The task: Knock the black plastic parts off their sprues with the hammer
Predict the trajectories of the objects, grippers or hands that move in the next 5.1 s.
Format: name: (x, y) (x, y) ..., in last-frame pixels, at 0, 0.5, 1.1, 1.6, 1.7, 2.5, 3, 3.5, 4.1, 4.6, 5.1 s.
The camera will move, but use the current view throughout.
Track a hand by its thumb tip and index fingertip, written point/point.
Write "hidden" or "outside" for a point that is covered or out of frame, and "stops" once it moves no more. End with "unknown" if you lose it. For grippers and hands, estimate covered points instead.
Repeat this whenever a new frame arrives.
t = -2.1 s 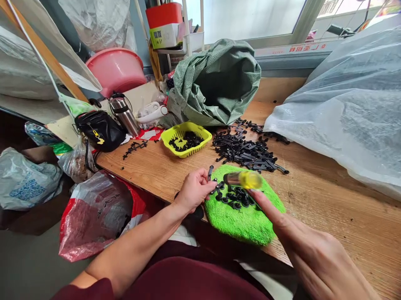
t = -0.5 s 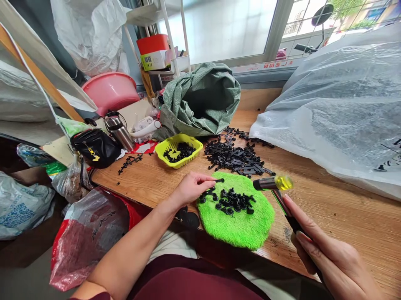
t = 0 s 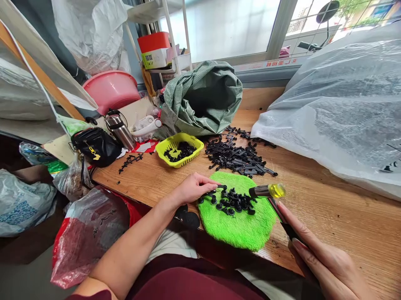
hammer with yellow and black tips: (277, 204) (271, 207) (239, 187) (252, 173) (232, 186) (273, 199) (303, 208) (289, 203) (255, 180) (293, 197) (332, 215)
black plastic sprue: (213, 192) (213, 192) (215, 190) (217, 190) (216, 190) (230, 175) (232, 179) (229, 176) (229, 177) (185, 168) hidden
left hand: (217, 188)/(222, 187) (217, 187)/(222, 186) (216, 188)/(221, 187) (215, 188)/(220, 187) (215, 188)/(220, 187) (235, 173)/(228, 170) (236, 174)/(230, 174) (236, 177)/(225, 174) (236, 175)/(224, 174) (188, 171)/(184, 165) (133, 223)/(126, 227)

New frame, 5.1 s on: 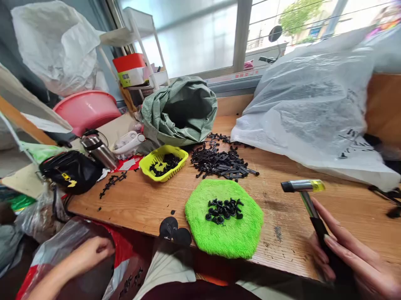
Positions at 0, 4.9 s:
left hand: (119, 252)/(111, 258) (202, 198)/(197, 199)

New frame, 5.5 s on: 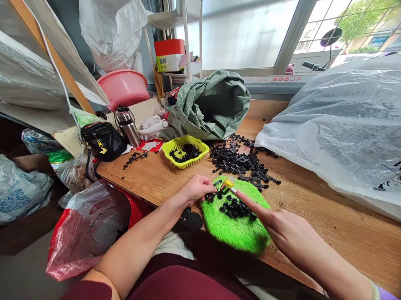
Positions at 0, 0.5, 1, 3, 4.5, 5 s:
hammer with yellow and black tips: (232, 190) (273, 181) (291, 197) (280, 207) (259, 190) (239, 200)
black plastic sprue: (215, 191) (214, 187) (226, 188) (220, 182) stops
left hand: (217, 191)/(212, 193) (221, 185)/(214, 187) (236, 189)/(227, 186) (227, 186)/(222, 181) (230, 190)/(222, 185) (228, 189)/(221, 185)
right hand: (268, 213)/(240, 189) (287, 210)/(273, 180) (306, 222)/(295, 192) (297, 234)/(286, 203) (280, 227)/(257, 195) (274, 234)/(251, 202)

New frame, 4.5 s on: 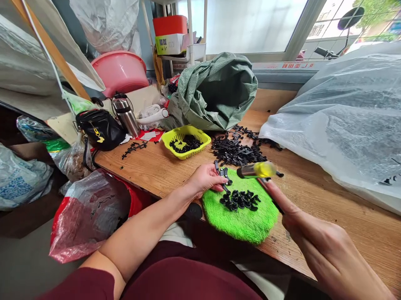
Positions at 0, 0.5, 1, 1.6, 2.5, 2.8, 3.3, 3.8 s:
hammer with yellow and black tips: (263, 182) (240, 192) (240, 192) (264, 194) (244, 194) (238, 194) (265, 203) (293, 212)
black plastic sprue: (222, 176) (221, 175) (221, 175) (221, 176) (221, 174) (221, 175) (194, 165) (208, 198)
left hand: (231, 182)/(223, 177) (229, 181)/(222, 177) (230, 181)/(223, 176) (232, 179)/(224, 178) (227, 181)/(222, 178) (227, 182)/(221, 178) (197, 166)/(197, 162) (214, 211)/(204, 198)
right hand: (283, 219)/(260, 188) (276, 226)/(254, 194) (272, 220)/(249, 193) (281, 224)/(268, 192) unknown

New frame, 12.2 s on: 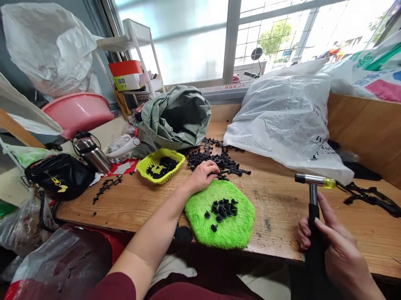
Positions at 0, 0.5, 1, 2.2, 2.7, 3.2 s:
hammer with yellow and black tips: (313, 197) (305, 195) (303, 195) hidden hidden (267, 186)
black plastic sprue: (221, 175) (199, 191) (200, 188) (198, 182) (203, 195) (203, 195)
left hand: (216, 175)/(220, 175) (193, 185)/(199, 188) (207, 194)/(207, 191) (202, 183)/(198, 183) (209, 193)/(204, 191) (208, 195)/(205, 192)
right hand: (310, 217)/(317, 192) (308, 215)/(306, 193) (307, 214)/(304, 193) unknown

